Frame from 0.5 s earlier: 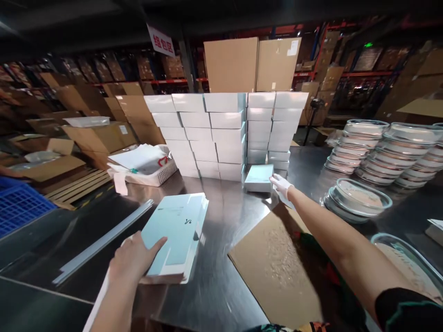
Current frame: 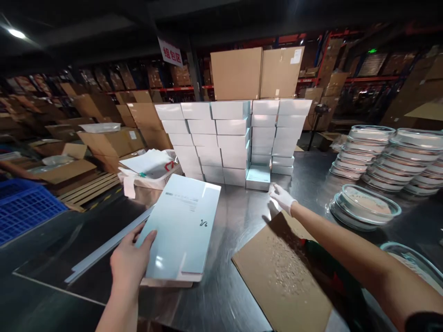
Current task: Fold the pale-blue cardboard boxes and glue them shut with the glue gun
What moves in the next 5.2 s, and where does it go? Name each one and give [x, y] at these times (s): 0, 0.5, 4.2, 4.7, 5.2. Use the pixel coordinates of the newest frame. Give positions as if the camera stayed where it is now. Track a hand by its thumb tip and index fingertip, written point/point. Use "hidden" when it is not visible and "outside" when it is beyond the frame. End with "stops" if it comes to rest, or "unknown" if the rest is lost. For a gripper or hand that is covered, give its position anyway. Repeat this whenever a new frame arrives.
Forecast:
pale-blue cardboard box: [181, 227] outside hidden hidden hidden
green glue gun: [325, 263] [325, 263] hidden [358, 269] hidden
left hand: [154, 227]/[147, 226] [267, 278]/[275, 244] [326, 311]/[301, 272] [338, 325]/[313, 283] [303, 300]/[282, 253]
right hand: [264, 191]/[267, 184] [339, 273]/[302, 220] unknown

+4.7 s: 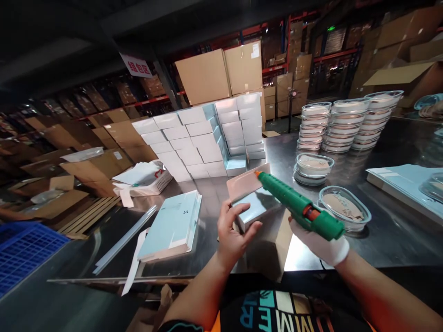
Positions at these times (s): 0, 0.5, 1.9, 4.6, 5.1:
pale-blue cardboard box: [256, 210] [264, 228] [237, 175] [265, 221] [266, 222]
green glue gun: [299, 205] hidden [284, 218] hidden [310, 207]
left hand: [258, 220]/[248, 206] [238, 212]/[236, 199] [225, 202]/[205, 181] [255, 218]/[249, 207] [262, 225]/[253, 212]

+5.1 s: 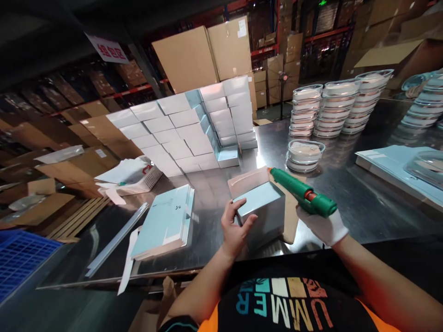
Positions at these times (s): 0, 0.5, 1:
green glue gun: [302, 193] [292, 198] [290, 191]
left hand: [255, 214]/[245, 202] [238, 206]/[234, 196] [242, 216]/[238, 205]
right hand: [293, 204]/[294, 204] [290, 182]/[292, 188] [262, 195]/[264, 194]

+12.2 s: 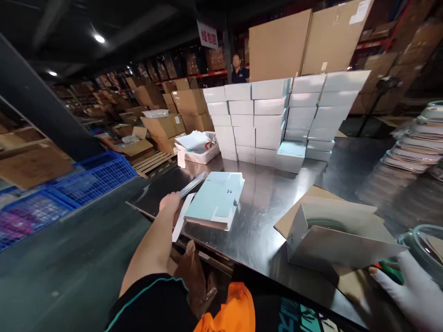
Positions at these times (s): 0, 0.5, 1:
oval glass food container with lid: [426, 251] outside outside
translucent glue stick: [192, 184] [236, 212] [403, 315]
right hand: [373, 264]/[376, 239] outside outside

